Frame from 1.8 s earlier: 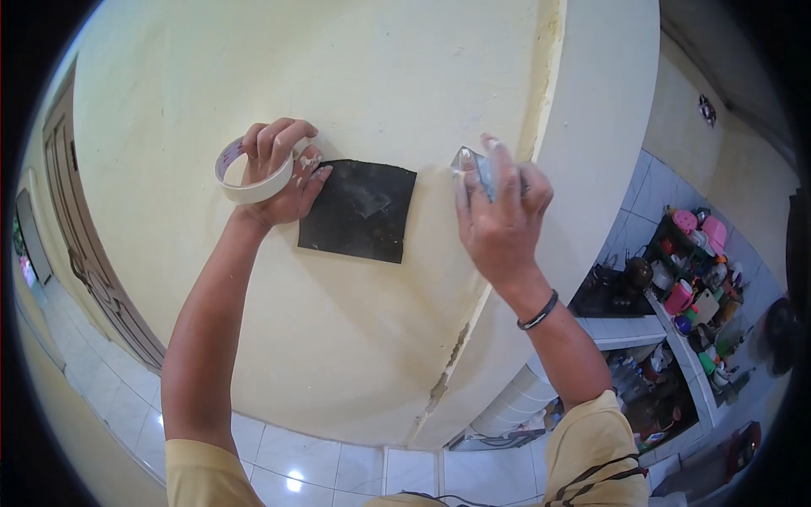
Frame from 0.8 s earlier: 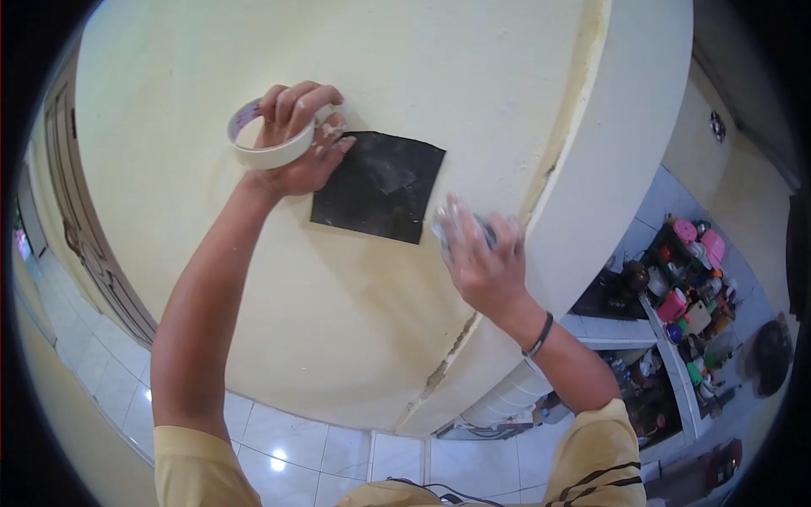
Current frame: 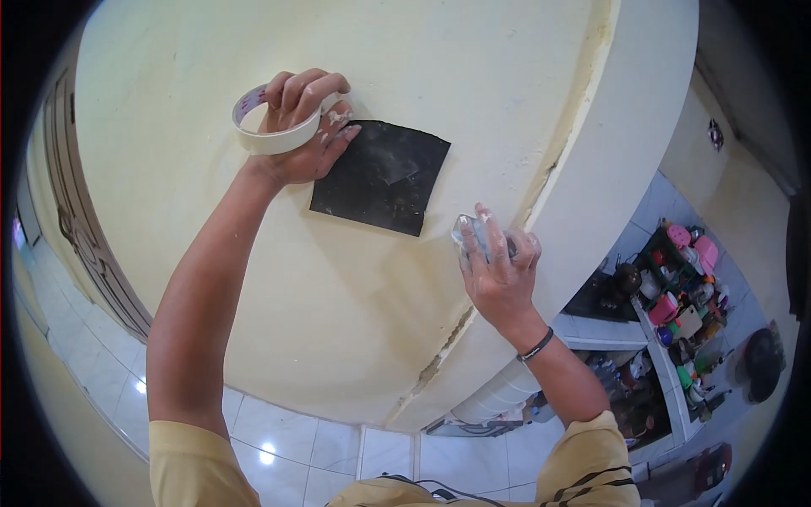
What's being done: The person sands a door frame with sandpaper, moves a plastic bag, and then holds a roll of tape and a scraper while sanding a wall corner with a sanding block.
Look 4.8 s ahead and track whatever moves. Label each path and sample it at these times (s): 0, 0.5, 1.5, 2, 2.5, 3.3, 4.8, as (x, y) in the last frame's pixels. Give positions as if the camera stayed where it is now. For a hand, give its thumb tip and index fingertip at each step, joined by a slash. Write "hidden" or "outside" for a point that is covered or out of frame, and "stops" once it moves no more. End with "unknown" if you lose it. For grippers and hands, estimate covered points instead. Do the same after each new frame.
folded dusty gray sandpaper: (479, 238) (523, 177) (539, 165) (512, 216) (554, 154) (523, 187) (517, 210)
right hand: (468, 241)/(469, 216) (499, 193)/(510, 172) (530, 185)/(541, 165) (511, 211)/(526, 186) (531, 164)/(542, 159) (500, 193)/(513, 180) (505, 192)/(513, 186)

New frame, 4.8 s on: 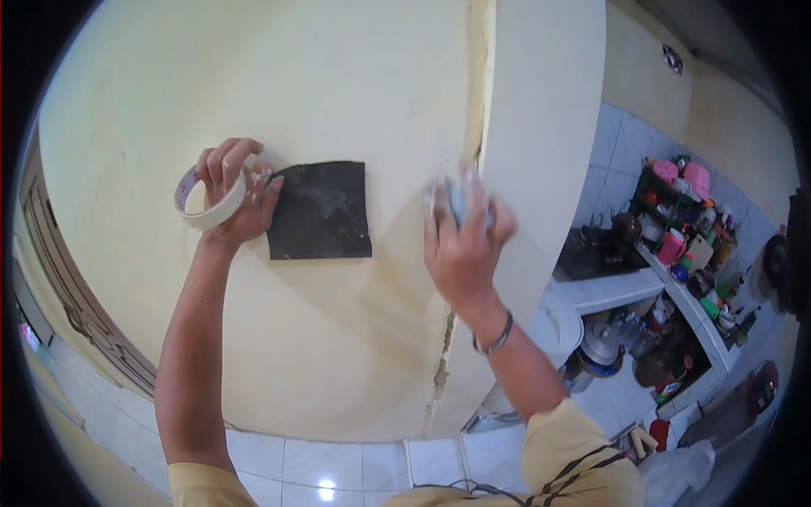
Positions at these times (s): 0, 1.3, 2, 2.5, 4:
folded dusty gray sandpaper: (456, 205) (439, 63) (454, 60) (447, 126) (437, 91)
right hand: (438, 192)/(445, 183) (423, 78)/(438, 68) (439, 76)/(454, 66) (433, 121)/(443, 106) (427, 91)/(438, 76)

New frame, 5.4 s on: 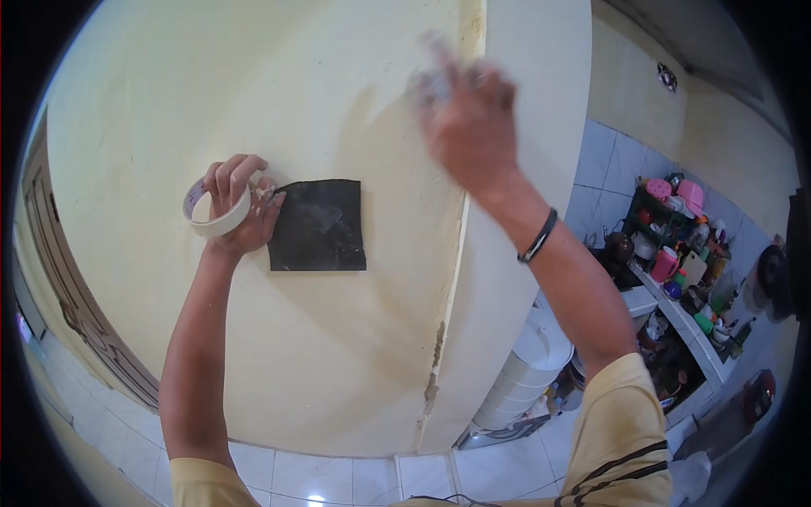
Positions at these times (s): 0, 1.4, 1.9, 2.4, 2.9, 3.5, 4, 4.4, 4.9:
roll of masking tape: (217, 205) (219, 205) (217, 206) (217, 205) (218, 205) (217, 206) (218, 204) (220, 206) (240, 397)
black sandpaper sheet: (317, 226) (316, 224) (317, 225) (317, 224) (317, 225) (316, 224) (316, 224) (317, 224) (307, 379)
folded dusty gray sandpaper: (440, 89) (451, 136) (435, 132) (430, 136) (439, 166) (419, 164) (439, 164) (405, 266) hidden
left hand: (277, 193)/(265, 189) (275, 195)/(265, 186) (274, 194)/(263, 188) (275, 193)/(263, 188) (275, 195)/(264, 188) (275, 195)/(265, 186) (275, 194)/(266, 186) (274, 193)/(266, 187) (275, 380)/(266, 379)
right hand: (418, 107)/(425, 89) (431, 153)/(441, 124) (416, 150)/(429, 137) (418, 152)/(424, 133) (432, 165)/(436, 141) (412, 180)/(419, 161) (428, 177)/(434, 150) (407, 272)/(407, 247) (506, 473)/(515, 476)

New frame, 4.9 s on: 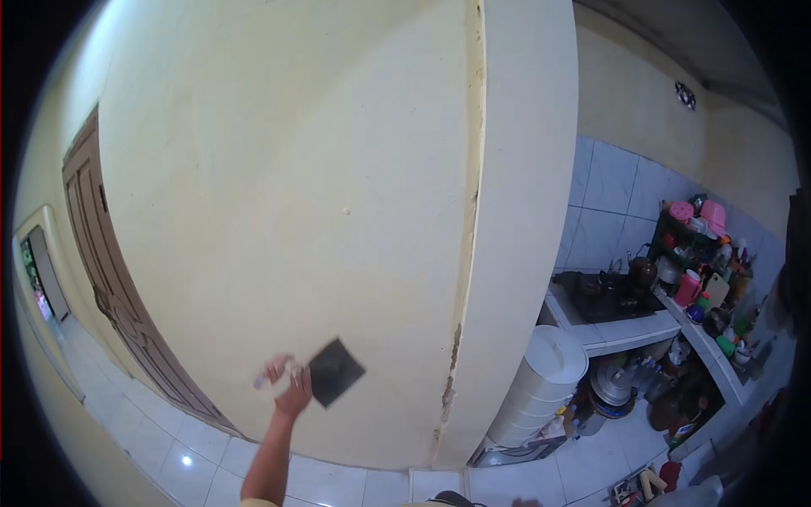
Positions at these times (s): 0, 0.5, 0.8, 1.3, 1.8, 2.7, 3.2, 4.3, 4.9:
roll of masking tape: (271, 382) outside outside outside (363, 497) outside (363, 501) (369, 502) (356, 445)
black sandpaper sheet: (335, 371) outside outside outside (396, 496) outside (397, 498) (404, 499) (395, 446)
folded dusty gray sandpaper: hidden hidden hidden hidden hidden hidden (509, 496) (514, 498) (573, 358)
left hand: (305, 369)/(297, 368) (323, 504)/outside outside outside (379, 489)/(375, 496) outside (378, 493)/(377, 501) (386, 494)/(382, 501) (384, 447)/(376, 449)
right hand: (516, 490)/(525, 494) (498, 487)/(503, 492) (487, 496)/(500, 488) (505, 500)/outside outside outside/(514, 504) (514, 492)/(506, 503) (523, 493)/(513, 506) (569, 368)/(567, 366)

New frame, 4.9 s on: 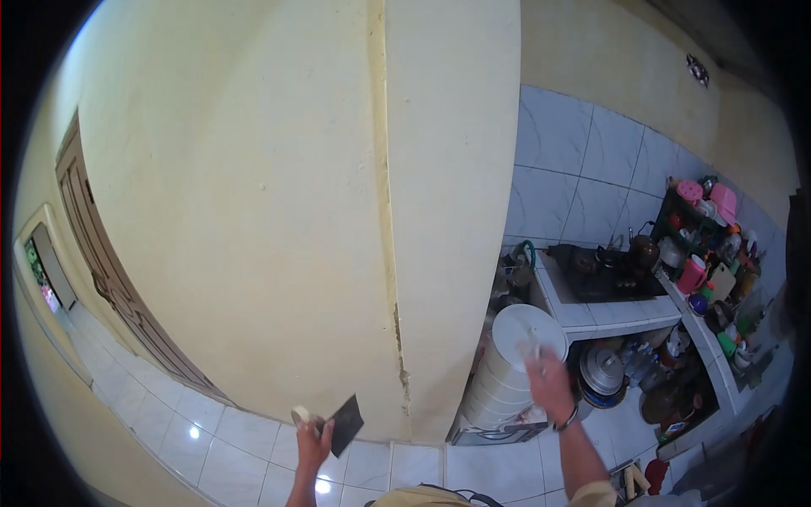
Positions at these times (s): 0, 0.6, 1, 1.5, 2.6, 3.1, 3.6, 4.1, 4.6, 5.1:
roll of masking tape: (304, 420) (275, 357) (257, 296) (246, 231) (256, 163) stops
black sandpaper sheet: (343, 425) (336, 373) (327, 325) (318, 268) (324, 205) stops
folded dusty gray sandpaper: (533, 354) (433, 122) (421, 118) (425, 123) (432, 111) (427, 114) (427, 109) (431, 107) (435, 101) (456, 125)
left hand: (331, 424)/(324, 426) (308, 366)/(302, 367) (305, 313)/(289, 311) (308, 252)/(290, 247) (328, 168)/(301, 154) stops
right hand: (527, 365)/(526, 362) (420, 149)/(418, 113) (413, 139)/(414, 105) (419, 139)/(418, 110) (409, 131)/(417, 111) (405, 132)/(415, 116) (401, 126)/(411, 111) (410, 125)/(417, 105) (415, 120)/(419, 100) (451, 125)/(446, 115)

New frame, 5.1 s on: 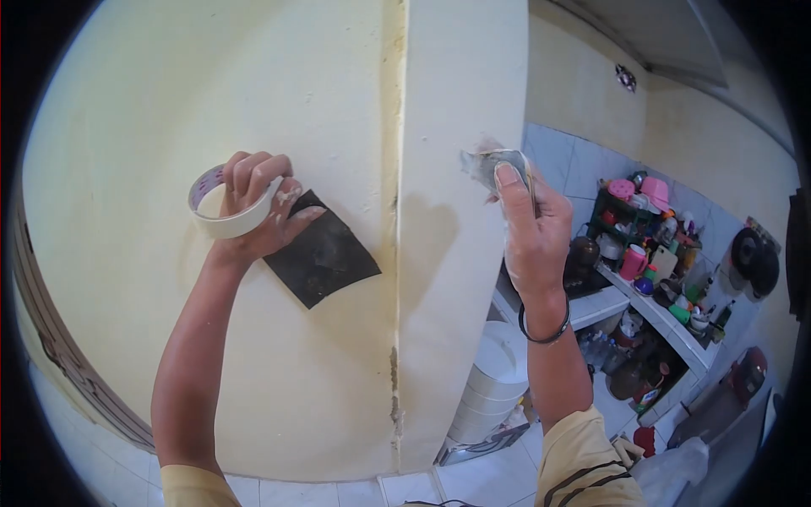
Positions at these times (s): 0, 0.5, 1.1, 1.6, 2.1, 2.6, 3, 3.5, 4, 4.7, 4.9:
folded dusty gray sandpaper: (497, 170) (503, 185) (467, 145) (469, 146) (496, 157) (488, 136) (450, 140) (471, 141) (486, 172) (472, 151) (464, 142)
right hand: (497, 171)/(482, 158) (521, 182)/(501, 176) (442, 162)/(448, 136) (438, 168)/(449, 135) (463, 173)/(477, 143) (454, 150)/(462, 138) (420, 157)/(427, 140) (441, 156)/(450, 133) (478, 177)/(478, 149) (458, 145)/(462, 132) (459, 144)/(462, 139)

